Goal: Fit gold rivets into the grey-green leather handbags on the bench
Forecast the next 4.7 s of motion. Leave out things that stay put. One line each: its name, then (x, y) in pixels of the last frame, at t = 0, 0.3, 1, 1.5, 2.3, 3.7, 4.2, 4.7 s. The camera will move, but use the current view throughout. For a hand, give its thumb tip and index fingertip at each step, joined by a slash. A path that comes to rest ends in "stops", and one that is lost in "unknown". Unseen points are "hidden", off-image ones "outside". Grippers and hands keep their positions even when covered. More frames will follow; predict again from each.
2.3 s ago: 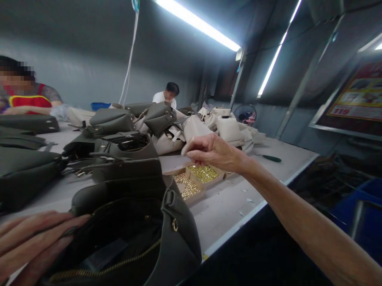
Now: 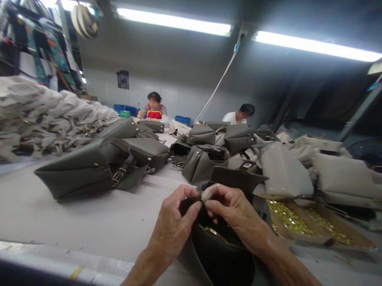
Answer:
grey-green leather handbag: (224, 234) (223, 236) (241, 256) (246, 266) (243, 248) (233, 241) (235, 239) (185, 230)
grey-green zippered fabric lining: (218, 242) (216, 244) (221, 254) (212, 251) (209, 229) (203, 223) (204, 228) (184, 201)
left hand: (199, 202)/(198, 200) (199, 200)/(198, 199) (185, 214)/(187, 219) (188, 217)/(189, 202) (193, 188)/(188, 200) (196, 189)/(193, 201) (190, 194)/(190, 198) (203, 177)/(199, 178)
right hand: (204, 203)/(204, 205) (204, 197)/(204, 201) (209, 211)/(209, 211) (207, 212)/(205, 213) (207, 206)/(206, 207) (197, 197)/(203, 199) (200, 204)/(199, 198) (305, 185)/(287, 182)

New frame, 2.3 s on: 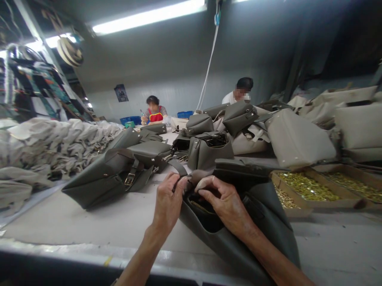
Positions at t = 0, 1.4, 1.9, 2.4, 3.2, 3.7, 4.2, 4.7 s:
grey-green leather handbag: (239, 222) (229, 217) (232, 216) (181, 215) (188, 223) (185, 226) (189, 222) hidden
grey-green zippered fabric lining: (204, 211) (200, 206) (202, 210) (178, 190) hidden hidden hidden hidden
left hand: (185, 176)/(183, 188) (189, 176)/(188, 188) (184, 182)/(185, 186) (192, 164)/(189, 166) (194, 167)/(197, 190) (202, 187)/(196, 195) (205, 188)/(193, 202) unknown
right hand: (199, 190)/(199, 191) (192, 183)/(199, 184) (196, 190)/(194, 185) (286, 146)/(273, 148) (208, 188)/(197, 182) (213, 194)/(206, 179) (213, 199)/(204, 183) (238, 189)/(236, 180)

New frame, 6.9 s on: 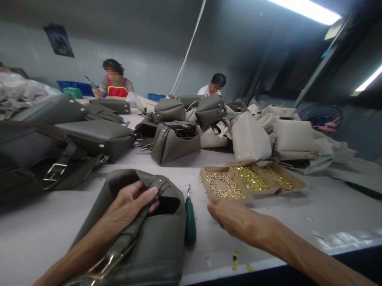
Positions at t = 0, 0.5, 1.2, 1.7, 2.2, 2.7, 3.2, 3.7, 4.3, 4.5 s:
grey-green leather handbag: (137, 230) (130, 260) (134, 239) (132, 233) (132, 235) (133, 233) (130, 233) (131, 235) (134, 237) (136, 241)
small gold rivet cap: hidden hidden (195, 191) (159, 182) (159, 182) (154, 181) hidden hidden hidden hidden
left hand: (162, 187)/(160, 192) (163, 193)/(159, 193) (160, 191)/(161, 191) (157, 191)/(161, 192) (157, 192)/(159, 194) (155, 189)/(159, 188) (155, 189)/(160, 188) (155, 189)/(159, 186) (155, 188)/(157, 184) (156, 189)/(158, 187)
right hand: (222, 214)/(217, 218) (218, 228)/(220, 232) (198, 193)/(197, 198) (161, 182)/(161, 188) (163, 184)/(161, 187) (156, 180)/(161, 183) (157, 180)/(159, 184) (154, 179)/(154, 178) (152, 177)/(161, 180) (157, 179)/(161, 179)

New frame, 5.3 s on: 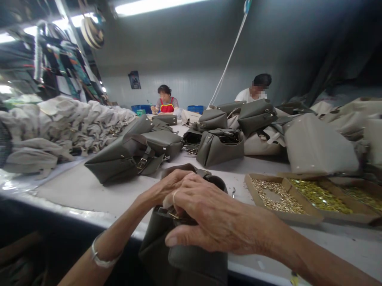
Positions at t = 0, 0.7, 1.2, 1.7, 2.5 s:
grey-green leather handbag: (185, 234) (191, 229) (200, 227) (188, 214) (176, 201)
grey-green zippered fabric lining: hidden hidden (197, 223) (186, 212) (174, 201)
left hand: (196, 181)/(192, 186) (188, 213)/(199, 220) (180, 214)/(171, 228) (163, 182)/(161, 190) (123, 202)/(136, 198)
right hand: (165, 248)/(172, 220) (191, 170)/(198, 174) (209, 177)/(217, 164) unknown

